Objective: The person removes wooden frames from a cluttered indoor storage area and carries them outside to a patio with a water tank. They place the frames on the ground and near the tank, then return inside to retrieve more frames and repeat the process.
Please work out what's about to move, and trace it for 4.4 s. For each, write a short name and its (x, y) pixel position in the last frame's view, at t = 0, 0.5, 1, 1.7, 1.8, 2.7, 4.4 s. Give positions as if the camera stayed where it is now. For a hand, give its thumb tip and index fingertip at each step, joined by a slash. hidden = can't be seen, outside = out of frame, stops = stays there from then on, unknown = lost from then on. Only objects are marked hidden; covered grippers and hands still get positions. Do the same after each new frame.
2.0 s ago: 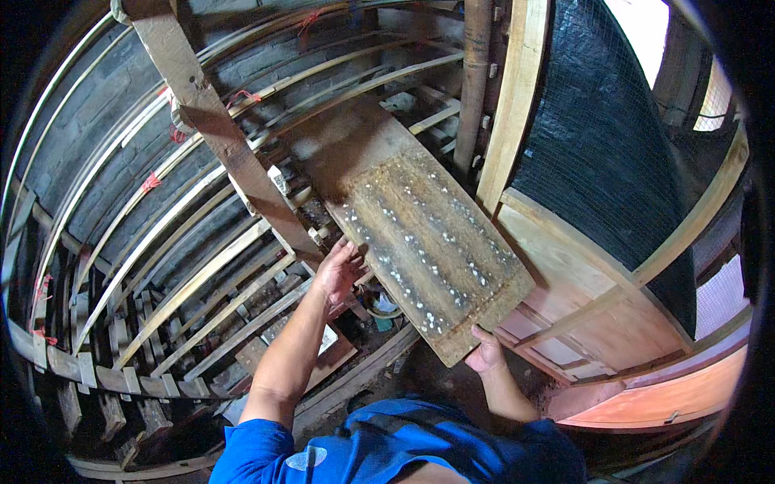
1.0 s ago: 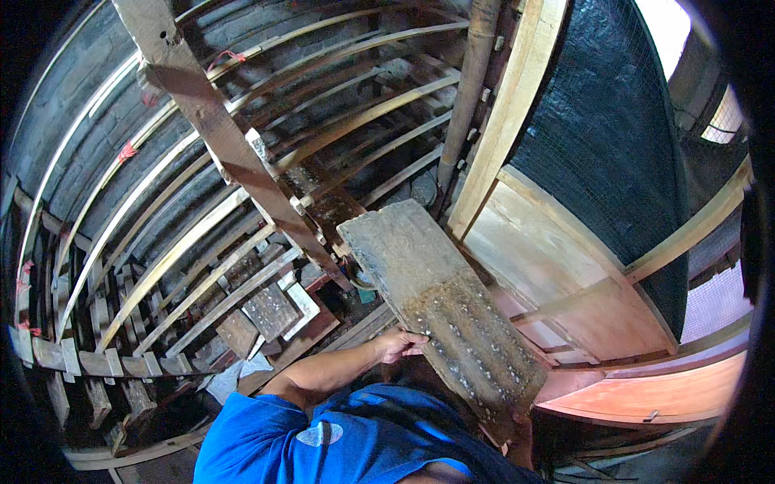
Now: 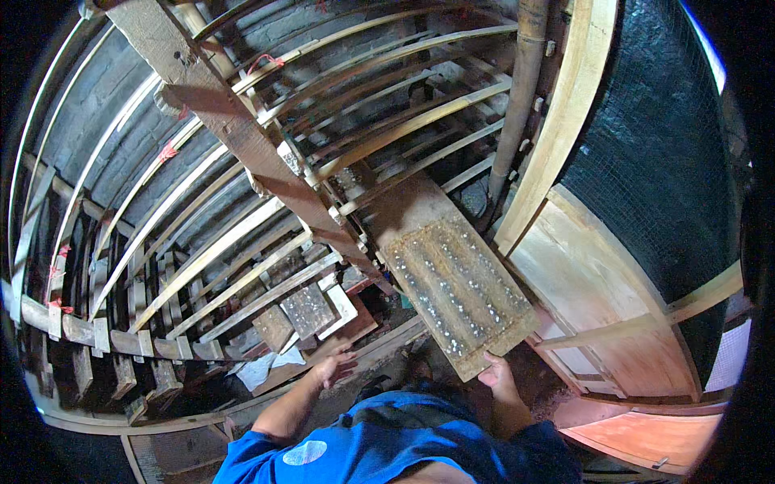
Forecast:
speckled wooden board with a plain end: (442, 266) (424, 231) (419, 223) (419, 213) (415, 204) stops
mesh door with black tarp and orange plywood panel: (648, 278) (648, 278) (648, 278) (648, 278) (648, 278) (648, 278) (650, 331)
left hand: (352, 352)/(351, 345) (315, 403)/(316, 400) (310, 418)/(309, 413) (312, 419)/(306, 412) (311, 422)/(305, 417) (310, 412)/(307, 406) (299, 391)/(298, 385)
right hand: (485, 352)/(478, 341) (461, 303)/(458, 297) (449, 284)/(447, 279) (439, 273)/(438, 273) (437, 255)/(435, 259) (441, 254)/(453, 249) (621, 350)/(657, 338)

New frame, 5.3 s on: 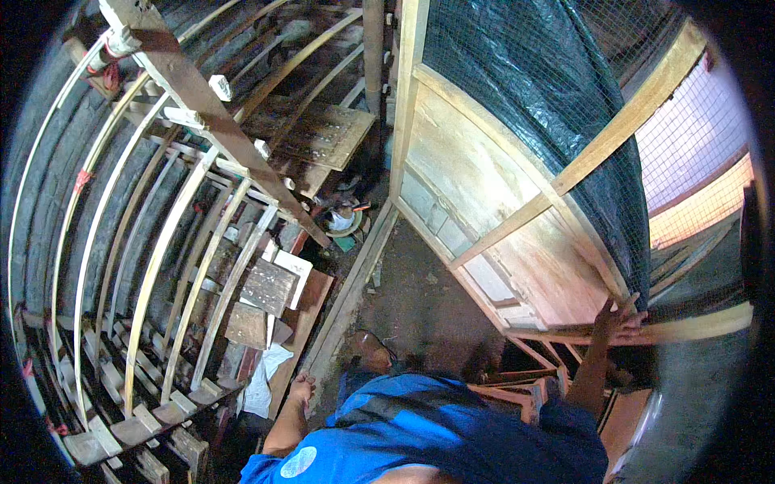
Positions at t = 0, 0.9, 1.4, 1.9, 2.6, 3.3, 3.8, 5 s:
mesh door with black tarp and orange plywood panel: (557, 181) (581, 243) (557, 252) (542, 310) outside (437, 478) (425, 438) outside
left hand: (315, 378)/(310, 371) (337, 424)/(331, 417) (333, 435)/(322, 426) outside unknown
right hand: (612, 295)/(637, 293) (605, 357)/(639, 364) (631, 379)/(658, 383) (597, 421)/(631, 429) (448, 483)/outside (397, 474)/outside (405, 469)/outside outside

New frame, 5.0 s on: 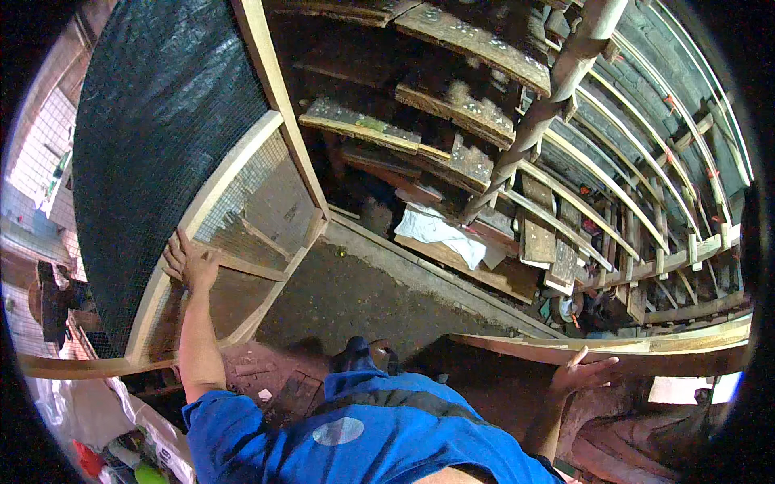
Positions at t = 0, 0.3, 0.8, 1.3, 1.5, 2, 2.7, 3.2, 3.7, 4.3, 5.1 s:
mesh door with black tarp and orange plywood panel: (654, 345) (644, 354) (651, 356) (663, 368) (661, 365) (675, 325) (674, 313) stops
mesh door with black tarp and brown panel: (176, 218) (186, 242) outside (384, 448) (325, 397) (343, 384) (398, 433) (471, 424) (437, 314) (456, 162) (425, 110)
left hand: (214, 255)/(178, 226) (233, 272)/(194, 244) (224, 481)/outside outside outside outside outside outside (454, 416)/(477, 431) (610, 277)/(646, 288) (621, 230)/(640, 215)
right hand: (588, 346)/(617, 359) (581, 341)/(610, 349) (574, 333)/(598, 335) (569, 321)/(584, 320) (571, 305)/(586, 305) (580, 256)/(590, 238) (577, 237)/(594, 218) (543, 302)/(557, 278) (503, 388)/(506, 383) (502, 406)/(506, 404) (550, 347)/(560, 341)

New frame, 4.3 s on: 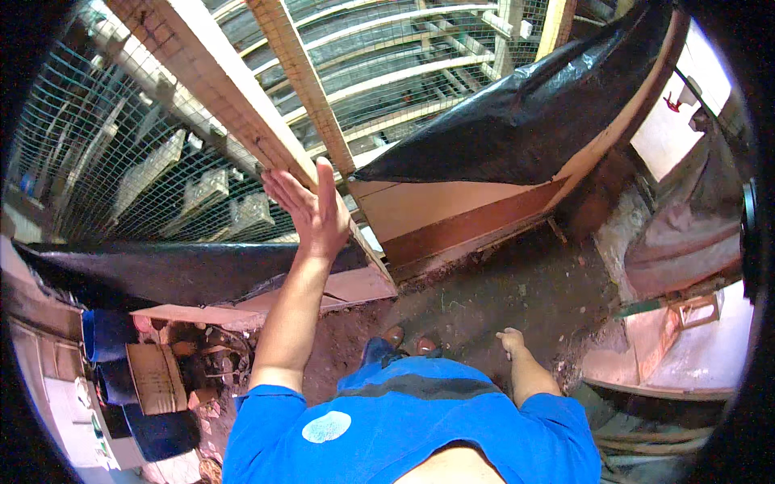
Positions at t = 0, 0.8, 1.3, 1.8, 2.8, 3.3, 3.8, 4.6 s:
mesh door with black tarp and orange plywood panel: (484, 109) (484, 109) (447, 50) (444, 43) (606, 273) stops
mesh door with black tarp and brown panel: (170, 260) (179, 228) (173, 226) (176, 226) (211, 226) (211, 226) (211, 226) hidden
left hand: (325, 189)/(325, 163) (347, 124)/(321, 101) (349, 128)/(326, 105) (349, 124)/(323, 99) (312, 338)/(309, 335) (320, 316)/(320, 316) (356, 280)/(356, 278) (432, 316)/(436, 310)
right hand: (497, 334)/(505, 327) (448, 263)/(461, 245) (267, 79)/(254, 17) (253, 52)/outside (422, 264)/(428, 237) (465, 400)/(468, 402) (425, 424)/(430, 428) outside

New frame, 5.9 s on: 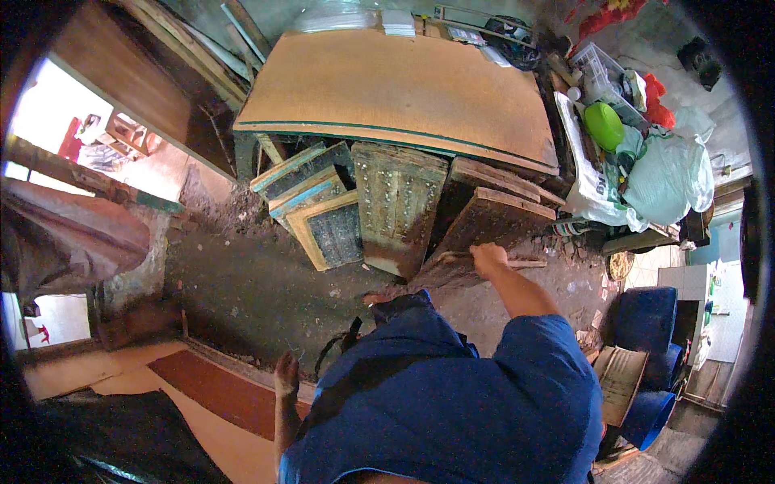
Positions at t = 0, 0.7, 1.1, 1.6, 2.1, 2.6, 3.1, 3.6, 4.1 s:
thin dark wooden frame board: (475, 269) (466, 281) (476, 280) (474, 290) (487, 290) (433, 286) (327, 331) (309, 362) (311, 371)
left hand: (292, 358)/(287, 350) (321, 320)/(309, 296) (317, 334)/(305, 313) (307, 342)/(297, 322) (326, 338)/(315, 311) (357, 342)/(343, 299) (298, 354)/(294, 354) (282, 411)/(277, 417) (289, 425)/(283, 427)
right hand: (479, 262)/(476, 255) (466, 275)/(465, 269) (490, 277)/(485, 265) (492, 286)/(493, 278) (479, 289)/(481, 284) (377, 318)/(381, 310) (325, 316)/(316, 300) (403, 178)/(407, 155) (413, 183)/(418, 156)

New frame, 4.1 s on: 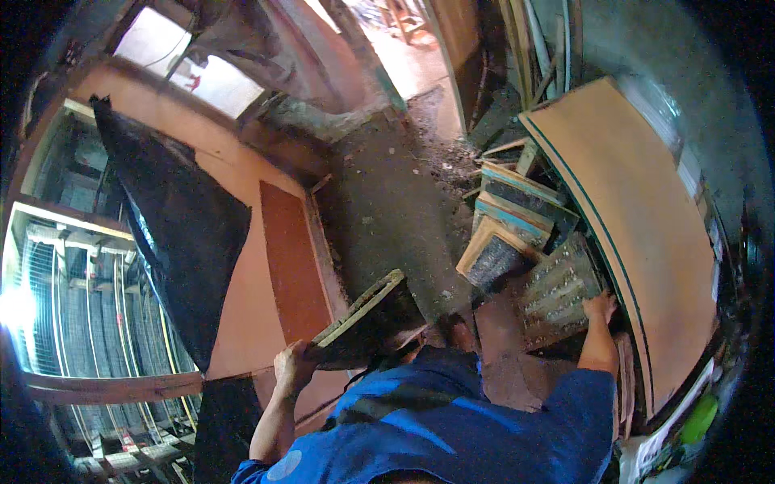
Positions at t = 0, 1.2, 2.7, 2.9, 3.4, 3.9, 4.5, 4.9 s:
thin dark wooden frame board: (369, 324) (344, 312) (341, 304) (341, 300) (350, 304) (343, 301) (350, 295) (357, 307)
thick stained wooden frame board: (551, 296) (424, 341) (351, 325) (353, 320) (371, 317) (373, 311) (374, 314) (386, 318)
left hand: (316, 354)/(310, 349) (309, 332)/(310, 329) (328, 331)/(334, 315) (336, 336)/(338, 320) (351, 340)/(348, 316) (348, 339)/(338, 316) (348, 340)/(339, 315) (365, 352)/(350, 326)
right hand: (584, 302)/(607, 288) (469, 349)/(469, 322) (375, 323)/(363, 310) (373, 322)/(361, 309) (363, 327)/(355, 315) (412, 340)/(419, 312) (489, 370)/(502, 370) (443, 344)/(452, 314)

